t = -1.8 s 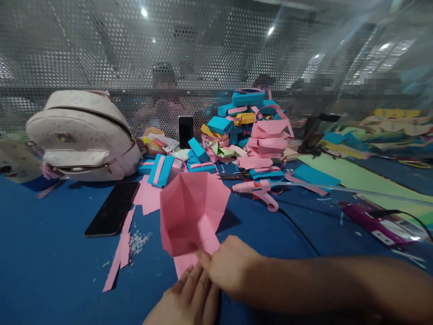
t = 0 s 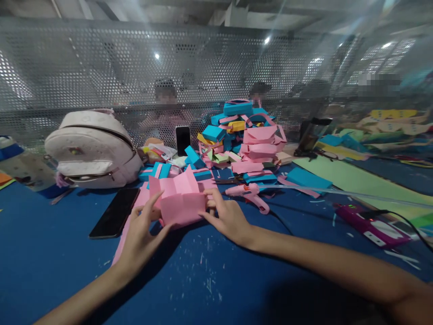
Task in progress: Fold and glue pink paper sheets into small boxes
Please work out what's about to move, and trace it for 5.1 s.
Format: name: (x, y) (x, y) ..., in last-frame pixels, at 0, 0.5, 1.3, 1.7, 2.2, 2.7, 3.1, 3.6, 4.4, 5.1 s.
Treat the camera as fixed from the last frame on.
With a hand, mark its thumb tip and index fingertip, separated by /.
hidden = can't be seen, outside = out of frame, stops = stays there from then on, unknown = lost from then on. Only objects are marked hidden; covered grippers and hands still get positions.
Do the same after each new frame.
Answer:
creased pink paper sheet: (179, 200) (178, 205) (179, 207) (179, 207) (180, 206) (180, 206) (181, 209) stops
left hand: (171, 220)/(161, 192) (171, 221)/(171, 197) (176, 231)/(176, 218) (176, 227)/(181, 221) (172, 228)/(175, 234) (176, 231)/(180, 240) (173, 230)/(183, 236) (173, 231)/(181, 238) (176, 230)/(175, 237) (175, 234)/(179, 241)
right hand: (200, 212)/(201, 197) (199, 216)/(195, 207) (198, 222)/(196, 214) (195, 225)/(194, 220) (193, 228)/(194, 227) (188, 232)/(189, 232) (193, 228)/(193, 231) (194, 231)/(193, 233) (195, 231)/(197, 229) (202, 231)/(200, 229)

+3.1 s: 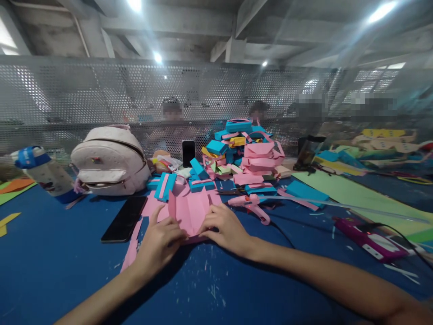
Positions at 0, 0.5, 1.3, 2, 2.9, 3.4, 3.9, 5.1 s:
left hand: (181, 235)/(189, 240) (181, 235)/(188, 242) (184, 234)/(183, 241) (183, 237)/(186, 246) (184, 233)/(185, 244) (196, 234)/(187, 241) (182, 235)/(183, 243) unknown
right hand: (199, 234)/(199, 236) (200, 237)/(199, 238) (201, 237)/(203, 235) (207, 237)/(205, 235) (204, 237)/(201, 240) (205, 234)/(205, 239) (210, 237)/(205, 239) (206, 234)/(204, 233)

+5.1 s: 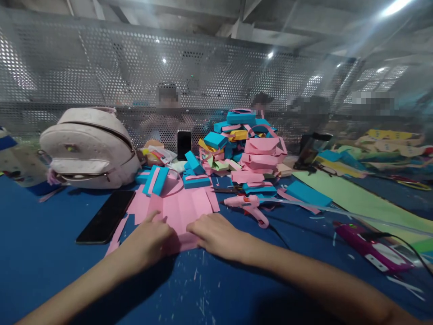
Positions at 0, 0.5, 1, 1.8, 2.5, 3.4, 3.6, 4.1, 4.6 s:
creased pink paper sheet: (183, 220) (179, 216) (184, 214) (189, 209) (180, 188) (182, 195) (182, 195) (180, 193) (181, 200)
right hand: (198, 238)/(195, 237) (202, 236)/(197, 236) (190, 237)/(194, 236) (195, 236)/(192, 236) (194, 226)/(179, 227) (182, 232)/(179, 232) (182, 234)/(175, 233) (183, 236)/(174, 235) (183, 234)/(176, 236)

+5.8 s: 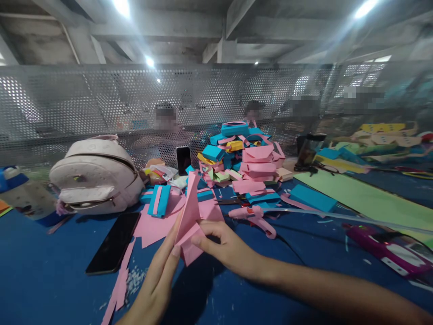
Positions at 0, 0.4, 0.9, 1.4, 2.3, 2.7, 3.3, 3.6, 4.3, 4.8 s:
creased pink paper sheet: (189, 221) (193, 212) (190, 230) (184, 216) (188, 218) (187, 220) (188, 232) (185, 227) (189, 219) (186, 220)
right hand: (190, 237)/(196, 254) (189, 240)/(204, 252) (190, 242)/(206, 248) (190, 257)/(196, 249) (193, 260)/(187, 250) (193, 269)/(182, 231) (190, 276)/(197, 259) (189, 247)/(195, 256) (189, 257)/(183, 251) (185, 274)/(186, 249)

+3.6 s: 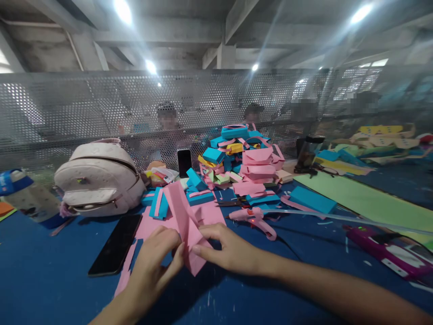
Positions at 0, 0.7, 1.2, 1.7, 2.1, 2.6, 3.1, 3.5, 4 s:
creased pink paper sheet: (187, 227) (191, 220) (188, 221) (183, 221) (180, 218) (182, 218) (177, 231) (189, 265) (187, 272)
left hand: (181, 243)/(177, 260) (182, 245)/(181, 259) (183, 236)/(178, 253) (185, 235)/(182, 258) (182, 235)/(173, 261) (181, 244)/(180, 258) (171, 249)/(177, 252) outside/(207, 318) (194, 324)/(198, 315)
right hand: (191, 247)/(196, 257) (191, 257)/(185, 251) (187, 273)/(188, 249) (193, 270)/(192, 244) (194, 267)/(193, 240) (194, 264)/(191, 241) (203, 260)/(195, 249) (231, 297)/(216, 282) (231, 316)/(222, 299)

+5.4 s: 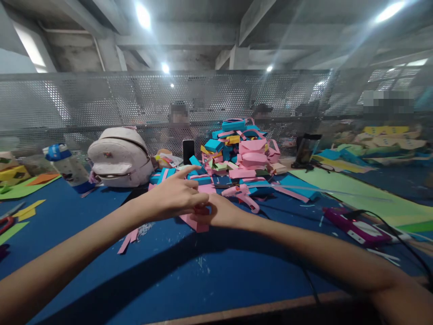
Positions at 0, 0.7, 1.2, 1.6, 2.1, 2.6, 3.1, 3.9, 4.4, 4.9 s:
creased pink paper sheet: (196, 218) (180, 213) (195, 188) (198, 187) (204, 199) (203, 200) (196, 201) (182, 200) (182, 200) (185, 198)
left hand: (201, 204)/(201, 203) (185, 207)/(181, 208) (204, 213)/(202, 178) (193, 219)/(198, 192) (194, 224)/(200, 199) (195, 228)/(194, 196) (190, 222)/(194, 196) (183, 212)/(182, 224) (187, 216)/(182, 230) (189, 218)/(187, 228)

